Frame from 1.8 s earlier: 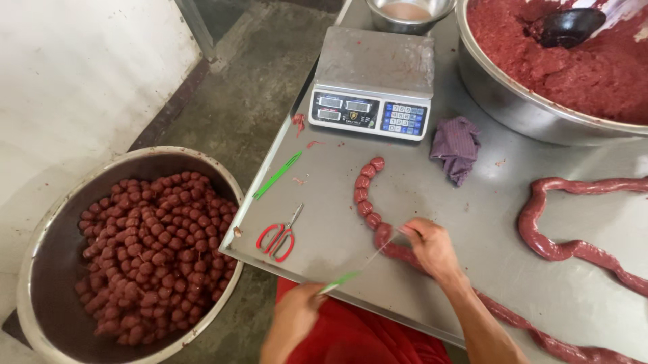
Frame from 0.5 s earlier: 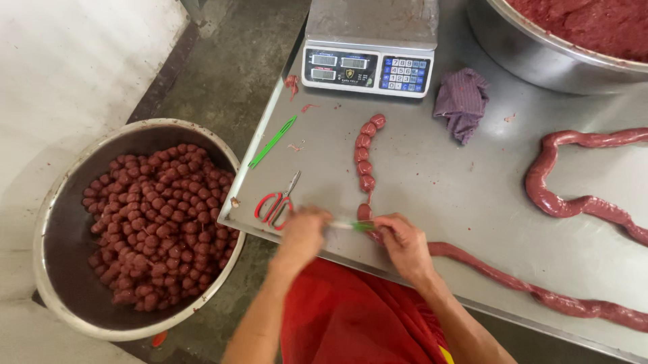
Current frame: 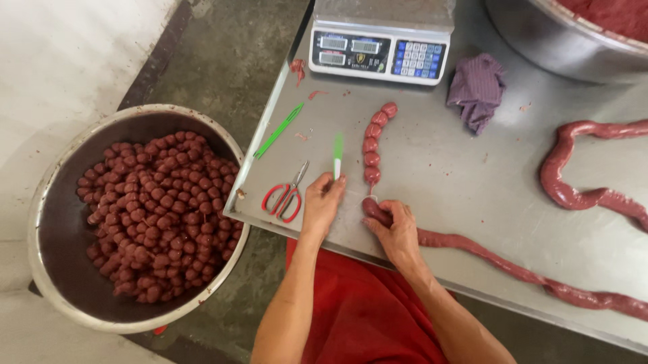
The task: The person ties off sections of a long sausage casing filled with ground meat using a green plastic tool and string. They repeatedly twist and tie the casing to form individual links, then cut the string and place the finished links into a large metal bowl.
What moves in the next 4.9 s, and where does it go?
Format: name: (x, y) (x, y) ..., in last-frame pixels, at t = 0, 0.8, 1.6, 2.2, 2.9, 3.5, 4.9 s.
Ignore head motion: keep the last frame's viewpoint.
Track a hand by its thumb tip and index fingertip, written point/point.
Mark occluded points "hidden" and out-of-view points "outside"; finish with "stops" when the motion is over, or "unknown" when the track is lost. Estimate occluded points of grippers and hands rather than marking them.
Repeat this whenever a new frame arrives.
green plastic needle wound with white string: (337, 164) (132, 301) (428, 189) (388, 223) (347, 277) (389, 240) (367, 327)
long meat-filled sausage casing: (577, 296) (582, 308) (643, 318) (610, 301) (615, 300) (647, 317) (646, 299)
chain of tied sausage links: (372, 159) (374, 168) (368, 169) (374, 159) (375, 165) (377, 174) (379, 175)
left hand: (345, 177)/(348, 179) (192, 297)/(242, 283) (421, 204)/(420, 199) (362, 232)/(371, 216) (339, 301)/(347, 283) (378, 248)/(381, 230) (391, 319)/(388, 311)
right hand: (368, 220)/(382, 208) (374, 212)/(381, 212) (384, 253)/(384, 232) (389, 243)/(385, 227) (382, 230)/(386, 228) (410, 236)/(414, 222) (396, 243)/(407, 237)

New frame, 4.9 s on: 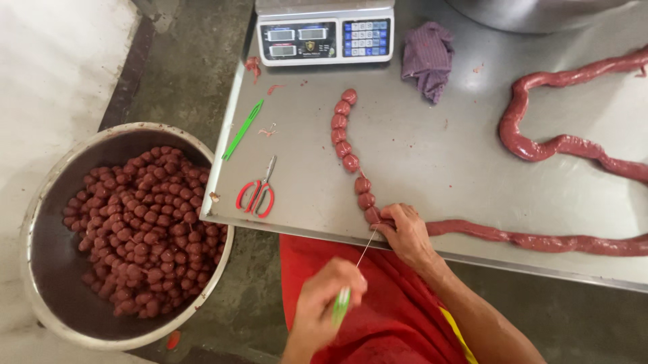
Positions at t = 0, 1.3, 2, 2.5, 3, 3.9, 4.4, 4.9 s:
green plastic needle wound with white string: (341, 304) (417, 208) (397, 229) (404, 261) (334, 238) (427, 166) (337, 205) (371, 206)
long meat-filled sausage casing: (607, 246) outside (641, 248) (646, 243) outside (639, 212) (624, 223) (625, 212)
chain of tied sausage links: (350, 162) (349, 156) (350, 164) (350, 161) (353, 162) (344, 123) (351, 134) (354, 136)
left hand: (363, 293)/(360, 287) (403, 219)/(408, 209) (403, 238)/(406, 224) (401, 272)/(405, 263) (321, 251)/(324, 237) (413, 192)/(403, 173) (320, 204)/(330, 193) (353, 213)/(355, 207)
right hand: (375, 226)/(385, 218) (400, 241)/(399, 221) (397, 242)/(402, 227) (395, 231)/(396, 228) (421, 225)/(423, 216) (369, 231)/(370, 207) (380, 228)/(374, 211) (407, 241)/(414, 229)

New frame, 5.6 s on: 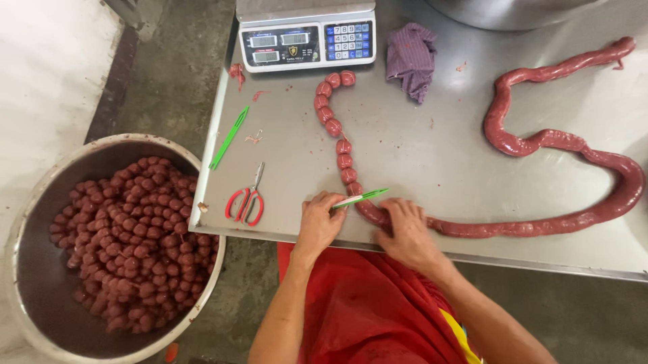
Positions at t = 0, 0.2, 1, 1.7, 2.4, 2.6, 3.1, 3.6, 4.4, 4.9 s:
green plastic needle wound with white string: (356, 199) (344, 199) (298, 214) (445, 192) (386, 218) (400, 289) (309, 310) (304, 270) (263, 221) (219, 254)
long meat-filled sausage casing: (620, 202) (623, 209) (617, 222) (627, 217) (617, 207) (623, 203) (632, 208) (611, 219) (592, 215) (592, 221)
chain of tied sausage links: (339, 136) (342, 140) (342, 148) (345, 153) (341, 149) (345, 144) (352, 141) (360, 149) (342, 156) (347, 152)
left hand: (345, 209)/(346, 202) (350, 209)/(353, 203) (288, 247)/(284, 223) (434, 202)/(431, 197) (383, 229)/(381, 213) (392, 282)/(400, 271) (319, 314)/(340, 306) (296, 282)/(299, 275) (298, 237)/(307, 236) (240, 267)/(252, 272)
right hand: (381, 232)/(384, 206) (363, 221)/(375, 209) (370, 209)/(373, 205) (390, 252)/(385, 234) (385, 235)/(389, 219) (381, 231)/(390, 220) (386, 223)/(386, 224) (396, 218)/(393, 227) (388, 222)/(384, 222) (378, 218)/(378, 221)

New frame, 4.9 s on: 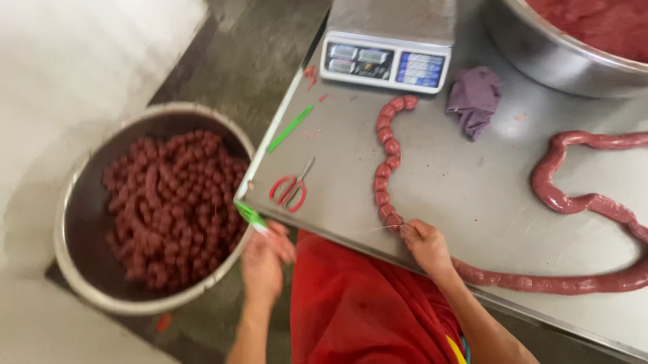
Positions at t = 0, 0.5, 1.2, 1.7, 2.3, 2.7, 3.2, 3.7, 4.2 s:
green plastic needle wound with white string: (258, 225) (405, 226) (309, 237) (421, 236) (289, 193) (311, 191) (307, 186) (308, 215) (308, 215)
red-handled scissors: (293, 187) (293, 187) (293, 187) (293, 187) (293, 187) (293, 187) (293, 187) (306, 185) (347, 218)
long meat-filled sausage casing: (628, 278) (645, 272) outside (634, 250) (615, 279) (609, 276) (600, 282) (577, 283) (625, 268)
chain of tied sausage links: (390, 163) (393, 161) (394, 151) (393, 153) (403, 157) (399, 154) stops
left hand: (276, 242)/(285, 250) (387, 229)/(391, 216) (336, 254)/(351, 259) (402, 239)/(404, 224) (296, 192)/(305, 207) (304, 179)/(315, 187) (300, 196)/(298, 180) (305, 197)/(295, 181) (342, 218)/(349, 201)
right hand: (407, 231)/(405, 234) (411, 236)/(409, 229) (407, 225)/(413, 230) (427, 247)/(437, 226) (412, 232)/(413, 237) (412, 229)/(415, 231) (421, 230)/(411, 227) (428, 229)/(417, 227) (424, 234)/(416, 229)

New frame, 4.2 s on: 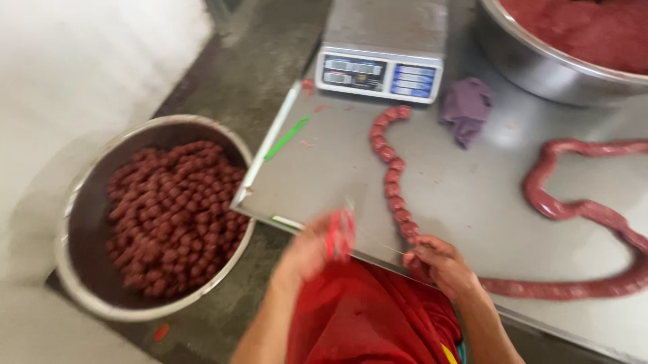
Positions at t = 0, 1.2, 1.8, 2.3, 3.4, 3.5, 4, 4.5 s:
red-handled scissors: (341, 231) (281, 192) (293, 188) stops
long meat-filled sausage casing: (623, 284) (513, 192) (513, 192) hidden (576, 258) (578, 258) (577, 265) (598, 274)
chain of tied sausage links: (395, 169) (376, 162) (182, 174) hidden hidden hidden hidden hidden
left hand: (338, 230)/(345, 215) (288, 194)/(288, 194) (292, 198)/(290, 183) (388, 232)/(390, 223) (468, 237)/(482, 224) (533, 277)/(540, 263) (445, 218)/(444, 201) (339, 195)/(339, 179)
right hand: (421, 248)/(413, 243) (375, 160)/(381, 150) (307, 166)/(301, 146) unknown

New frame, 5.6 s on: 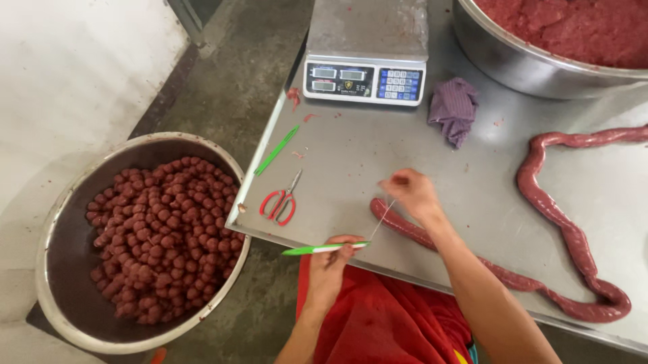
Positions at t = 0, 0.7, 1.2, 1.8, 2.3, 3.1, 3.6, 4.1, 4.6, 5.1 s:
green plastic needle wound with white string: (326, 248) (314, 358) (246, 259) (481, 216) (396, 220) (275, 260) (371, 203) (359, 224) (390, 263) (313, 286)
long meat-filled sausage casing: (597, 286) (605, 287) (621, 296) (598, 291) (604, 286) (612, 286) (610, 285) (605, 283) (604, 281) (603, 286)
left hand: (345, 241)/(351, 237) (347, 331)/(350, 335) (288, 270)/(307, 255) (456, 219)/(465, 212) (380, 233)/(384, 214) (340, 264)/(345, 253) (370, 218)/(369, 212) (358, 233)/(363, 222) (389, 262)/(395, 249) (359, 277)/(368, 275)
right hand: (382, 183)/(386, 180) (378, 221)/(390, 215) (385, 213)/(388, 212) (396, 247)/(391, 232) (403, 238)/(399, 226) (396, 225)/(400, 225) (403, 244)/(404, 231) (402, 257)/(398, 238) (393, 251)/(403, 242) (391, 244)/(398, 244)

